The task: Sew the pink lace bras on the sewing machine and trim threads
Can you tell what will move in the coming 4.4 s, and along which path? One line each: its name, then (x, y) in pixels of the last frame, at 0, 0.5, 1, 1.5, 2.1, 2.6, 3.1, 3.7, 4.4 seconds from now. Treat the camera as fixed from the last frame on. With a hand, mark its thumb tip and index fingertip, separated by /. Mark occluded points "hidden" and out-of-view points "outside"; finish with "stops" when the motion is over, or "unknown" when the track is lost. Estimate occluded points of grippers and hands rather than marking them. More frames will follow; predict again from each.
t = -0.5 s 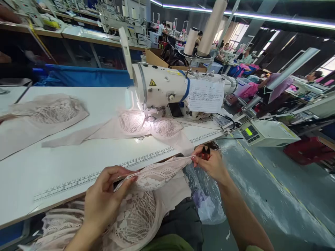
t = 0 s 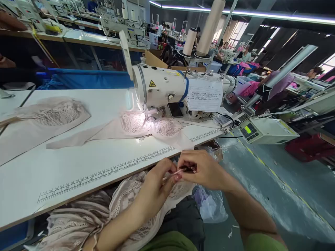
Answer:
pink lace bra: (154, 199) (159, 198) (162, 195) (161, 194) (159, 197) (155, 195) (151, 202) (154, 213) (157, 214)
black thread snips: (191, 168) (192, 165) (182, 162) (188, 159) (192, 159) (218, 154) (187, 174) (182, 179) (181, 169)
left hand: (175, 173)/(177, 177) (180, 168)/(182, 170) (183, 169)/(182, 166) (180, 167)/(180, 169) (173, 169)/(169, 171) (148, 176)/(148, 175) (151, 183)/(151, 179) (147, 188)/(134, 207) (154, 210)/(136, 195)
right hand: (179, 172)/(183, 173) (179, 167)/(182, 170) (182, 161)/(180, 163) (179, 158)/(181, 159) (183, 157)/(187, 163) (207, 153)/(206, 159) (180, 168)/(173, 166) (173, 183)/(174, 188) (170, 179)/(186, 177)

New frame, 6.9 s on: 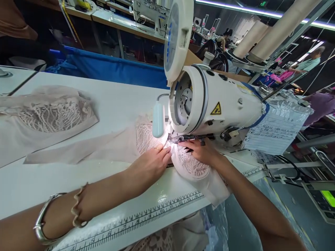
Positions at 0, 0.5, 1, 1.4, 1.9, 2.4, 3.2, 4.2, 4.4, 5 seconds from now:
pink lace bra: (170, 152) (170, 151) (167, 148) (166, 149) (168, 150) (168, 152) (164, 152) (153, 147) (152, 148) (153, 145)
black thread snips: (189, 150) (187, 152) (185, 155) (183, 152) (184, 155) (182, 156) (185, 156) (187, 163) stops
left hand: (159, 161)/(167, 160) (158, 156)/(169, 155) (158, 146)/(165, 150) (157, 144)/(165, 146) (170, 164)/(170, 150) (165, 156)/(172, 147) (167, 163)/(176, 157) unknown
right hand: (190, 147)/(178, 144) (190, 148)/(174, 146) (192, 153)/(172, 146) (183, 152)/(179, 153) (190, 152)/(173, 147) (188, 154)/(171, 146) (185, 154)/(173, 148) (183, 151)/(171, 152) (181, 152)/(171, 153) (180, 153)/(172, 154)

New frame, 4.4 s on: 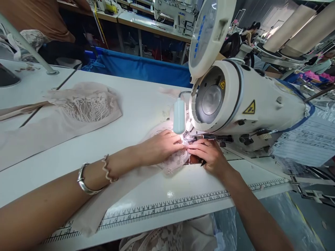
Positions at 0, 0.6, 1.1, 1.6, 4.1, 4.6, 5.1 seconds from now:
pink lace bra: (169, 144) (169, 141) (171, 143) (168, 141) (159, 118) stops
pink lace bra: (76, 112) (76, 112) (76, 112) (76, 112) (53, 115) hidden hidden
black thread snips: (203, 162) (202, 162) (204, 164) (202, 164) (205, 178) (207, 191) outside
left hand: (174, 145)/(182, 151) (183, 192)/(193, 204) (177, 150)/(183, 153) (180, 152)/(182, 150) (61, 135)/(65, 132) unknown
right hand: (198, 151)/(186, 151) (196, 151)/(188, 152) (197, 152)/(188, 151) (195, 153)/(186, 152) (211, 175)/(197, 172) (205, 181)/(190, 175) unknown

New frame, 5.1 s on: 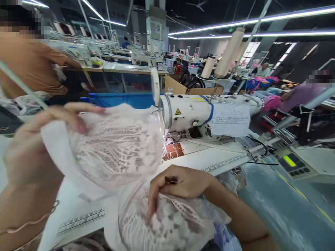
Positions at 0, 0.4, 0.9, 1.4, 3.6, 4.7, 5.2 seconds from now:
pink lace bra: (128, 185) (154, 176) (156, 176) (157, 177) (153, 174) (170, 167) (172, 169)
black thread snips: (171, 180) (167, 166) (167, 164) (164, 168) (164, 174) (175, 149) (173, 153)
right hand: (158, 189)/(157, 214) (164, 167)/(164, 175) (159, 163)/(166, 170) (150, 178)/(163, 178) (166, 175)/(161, 173) (172, 148)/(174, 152) (173, 150)/(171, 150)

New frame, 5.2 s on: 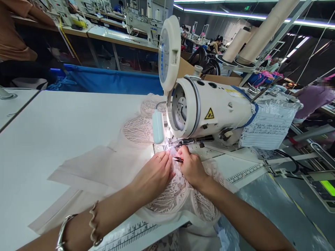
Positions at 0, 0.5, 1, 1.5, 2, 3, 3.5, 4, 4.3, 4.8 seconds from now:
pink lace bra: (181, 190) (182, 189) (182, 189) (183, 188) (176, 181) (174, 174) (173, 172) (172, 167) (173, 164) (175, 164)
black thread snips: (178, 160) (175, 163) (174, 162) (182, 159) (174, 157) (183, 165) (182, 162) (183, 160) (183, 159) (187, 164)
left hand: (175, 169)/(172, 157) (174, 170)/(173, 153) (174, 169)/(173, 153) (166, 174)/(177, 164) (159, 160)/(171, 163) (170, 170)/(175, 164) (170, 167)/(171, 161) (171, 168)/(172, 157) (172, 169)/(173, 156) (172, 166)/(173, 160)
right hand: (179, 156)/(176, 155) (179, 159)/(171, 151) (181, 160)/(171, 149) (183, 158)/(177, 153) (178, 153)/(171, 153) (189, 164)/(173, 150) (186, 160)/(173, 152) (187, 155)/(173, 154) (186, 152)/(174, 152) (194, 161)/(176, 153)

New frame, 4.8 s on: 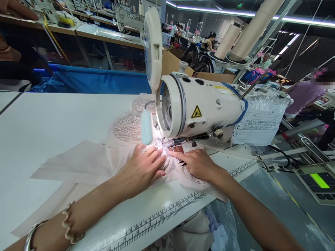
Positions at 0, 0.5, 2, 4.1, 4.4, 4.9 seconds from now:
pink lace bra: (129, 128) (129, 128) (86, 121) hidden hidden hidden
black thread snips: (182, 164) (178, 159) (164, 208) hidden outside outside
left hand: (165, 167)/(166, 160) (163, 164)/(165, 157) (24, 73)/(56, 81) unknown
right hand: (189, 160)/(170, 153) (185, 156)/(169, 150) (155, 209)/(153, 217) unknown

